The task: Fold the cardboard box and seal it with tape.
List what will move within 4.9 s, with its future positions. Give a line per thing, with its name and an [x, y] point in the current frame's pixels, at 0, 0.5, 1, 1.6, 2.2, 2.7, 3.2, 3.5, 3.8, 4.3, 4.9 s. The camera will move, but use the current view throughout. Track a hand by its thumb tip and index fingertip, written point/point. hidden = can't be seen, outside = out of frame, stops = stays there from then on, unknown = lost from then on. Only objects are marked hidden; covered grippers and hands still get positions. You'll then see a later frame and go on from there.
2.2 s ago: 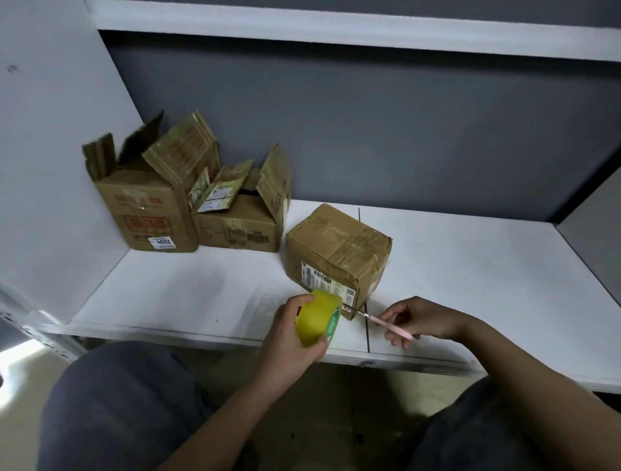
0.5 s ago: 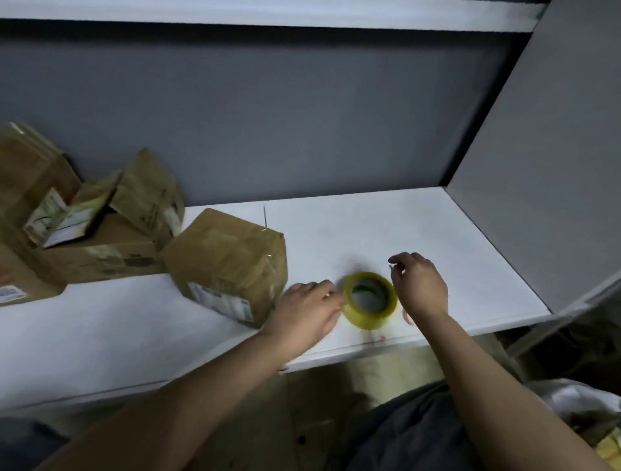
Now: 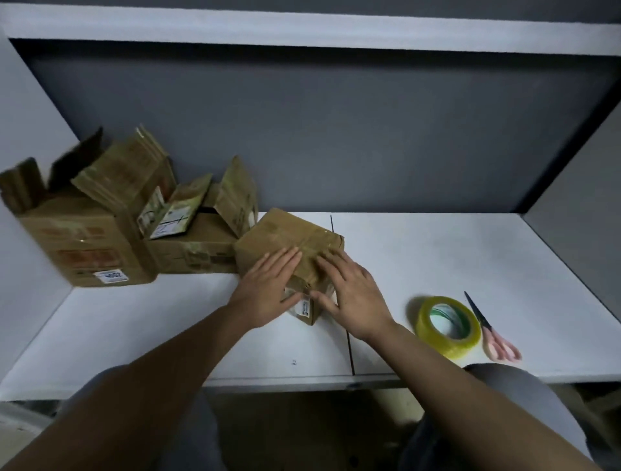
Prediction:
small closed cardboard box: [289, 258] [290, 275] [290, 277] [291, 288] [291, 306] [288, 306] [294, 305] [306, 300] [346, 249] [474, 218] [492, 234]
left hand: [304, 289]/[300, 248] [311, 295]/[311, 260] [302, 311]/[305, 263] [305, 321]/[303, 276] [328, 319]/[324, 275] [341, 313]/[333, 264] [331, 303]/[311, 264] [318, 319]/[279, 313] [361, 259]/[331, 240] [522, 214]/[480, 190] [540, 236]/[521, 207]
right hand: [313, 289]/[319, 254] [314, 293]/[318, 265] [316, 316]/[319, 269] [321, 317]/[321, 283] [332, 265]/[324, 262] [346, 273]/[329, 268] [351, 273]/[349, 289] [357, 281]/[348, 292] [410, 245]/[395, 259] [567, 199]/[546, 210] [548, 215]/[567, 217]

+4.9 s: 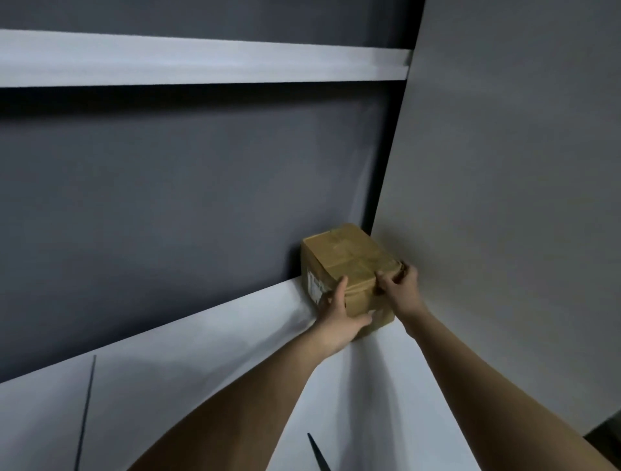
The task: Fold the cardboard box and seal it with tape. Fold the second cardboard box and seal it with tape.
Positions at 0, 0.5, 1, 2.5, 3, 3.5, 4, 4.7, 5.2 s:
small closed cardboard box: [349, 276] [356, 273] [360, 265] stops
left hand: [372, 312]/[343, 271] [360, 297]/[337, 269] [74, 328]/[65, 300] outside unknown
right hand: [376, 272]/[395, 264] [393, 264]/[401, 256] [245, 261]/[250, 260] outside outside unknown

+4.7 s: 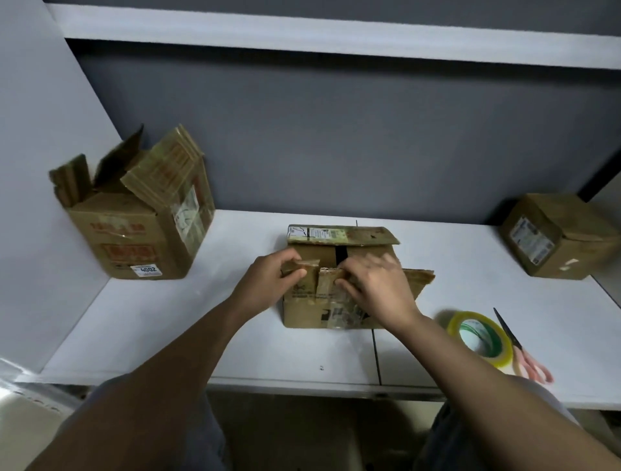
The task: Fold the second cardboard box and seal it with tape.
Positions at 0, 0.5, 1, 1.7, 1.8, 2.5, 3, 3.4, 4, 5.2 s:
yellowish roll of packing tape: [479, 340] [479, 340] [479, 340] [479, 340] [479, 340] [479, 340] [476, 342] [474, 336] [460, 318] [344, 364]
left hand: [304, 271]/[303, 270] [311, 269]/[317, 262] [313, 271]/[320, 266] [313, 271]/[318, 267] [313, 270]/[317, 265] [329, 233]/[330, 221] [479, 363]/[485, 338] [498, 355]/[494, 349] [480, 373]/[478, 354] [367, 397]/[349, 379]
right hand: [341, 281]/[346, 272] [326, 273]/[339, 263] [327, 266]/[326, 262] [326, 268]/[327, 261] [326, 268]/[328, 261] [429, 260]/[426, 242] [530, 324]/[518, 320] [553, 319]/[547, 312] [507, 331]/[508, 291] [358, 322]/[358, 323]

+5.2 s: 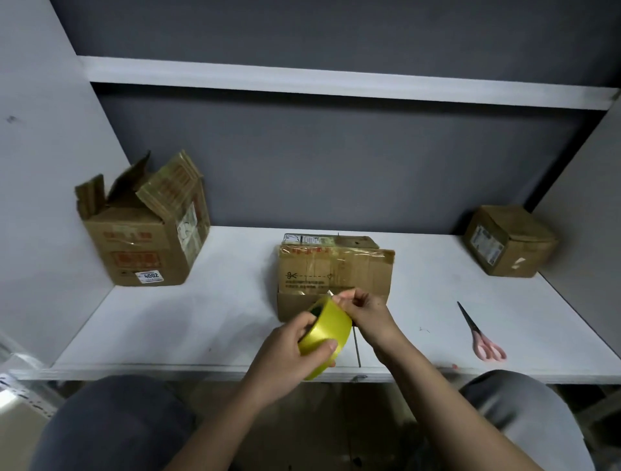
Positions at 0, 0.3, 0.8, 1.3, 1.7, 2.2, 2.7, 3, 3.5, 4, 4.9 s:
yellowish roll of packing tape: [324, 336] [301, 334] [308, 350] [294, 344] [303, 335] [306, 328] stops
left hand: [337, 339]/[324, 333] [314, 311]/[310, 319] [313, 318]/[317, 331] [300, 306]/[301, 323] [304, 293]/[315, 313] [305, 290]/[315, 308] [307, 295]/[313, 312] [307, 293]/[315, 308] [309, 293]/[316, 309] [311, 293]/[316, 307] [313, 312]/[310, 309]
right hand: [333, 298]/[334, 299] [349, 262]/[352, 265] [332, 252]/[340, 256] [325, 228]/[332, 233] [309, 216]/[313, 217] [310, 226]/[309, 226] [306, 233]/[306, 233] [305, 250]/[304, 248] [308, 261]/[308, 261] [300, 265]/[304, 252] [302, 292]/[304, 243]

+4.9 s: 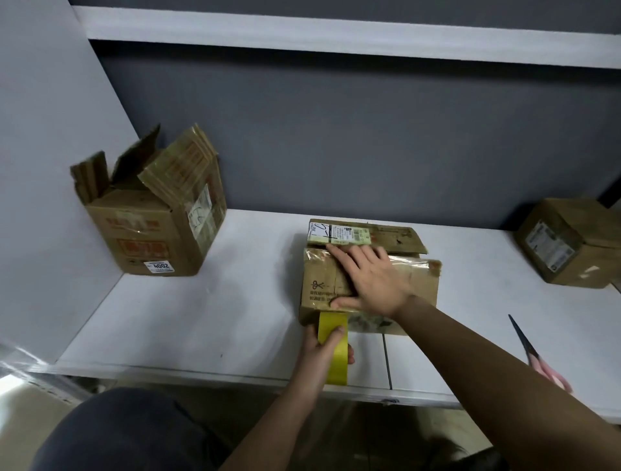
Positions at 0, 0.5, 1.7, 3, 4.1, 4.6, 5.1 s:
yellowish roll of packing tape: [333, 348] [334, 341] [334, 340] [337, 339] [333, 343] [339, 352] [348, 381]
pink-handled scissors: [537, 357] [537, 357] [553, 360] [403, 325] [369, 308] [380, 330] [386, 343]
left hand: [341, 328]/[337, 322] [344, 322]/[336, 322] [355, 320]/[337, 318] [354, 325]/[327, 312] [350, 329]/[325, 317] [348, 352]/[330, 326] [346, 371]/[340, 352]
right hand: [328, 302]/[333, 242] [332, 294]/[335, 235] [552, 372]/[542, 355] [410, 333]/[422, 346] [383, 314]/[380, 316] [394, 347]/[381, 335] [392, 356]/[386, 343]

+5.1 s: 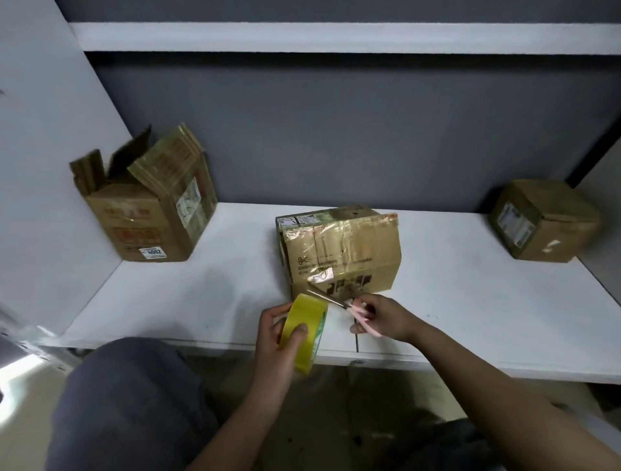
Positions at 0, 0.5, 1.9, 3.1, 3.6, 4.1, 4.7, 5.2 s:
medium cardboard box with black print and torn flap: [338, 254] [338, 254] [339, 256] [335, 255] [338, 256] [340, 256] [342, 258] [334, 268]
yellowish roll of packing tape: [304, 332] [361, 310] [431, 295] stops
pink-handled scissors: [348, 308] [438, 302] [472, 306] stops
left hand: [302, 324]/[296, 307] [359, 307]/[361, 286] [299, 281]/[305, 254] [313, 277]/[280, 228] [311, 254]/[281, 210] [315, 280]/[300, 217] [308, 247]/[302, 236] [279, 257]/[289, 270]
right hand: [354, 320]/[352, 310] [448, 325]/[438, 314] [329, 309]/[329, 273] [320, 296]/[323, 261] [319, 274]/[319, 218] [322, 279]/[317, 214] [315, 242]/[322, 236] [314, 279]/[320, 274]

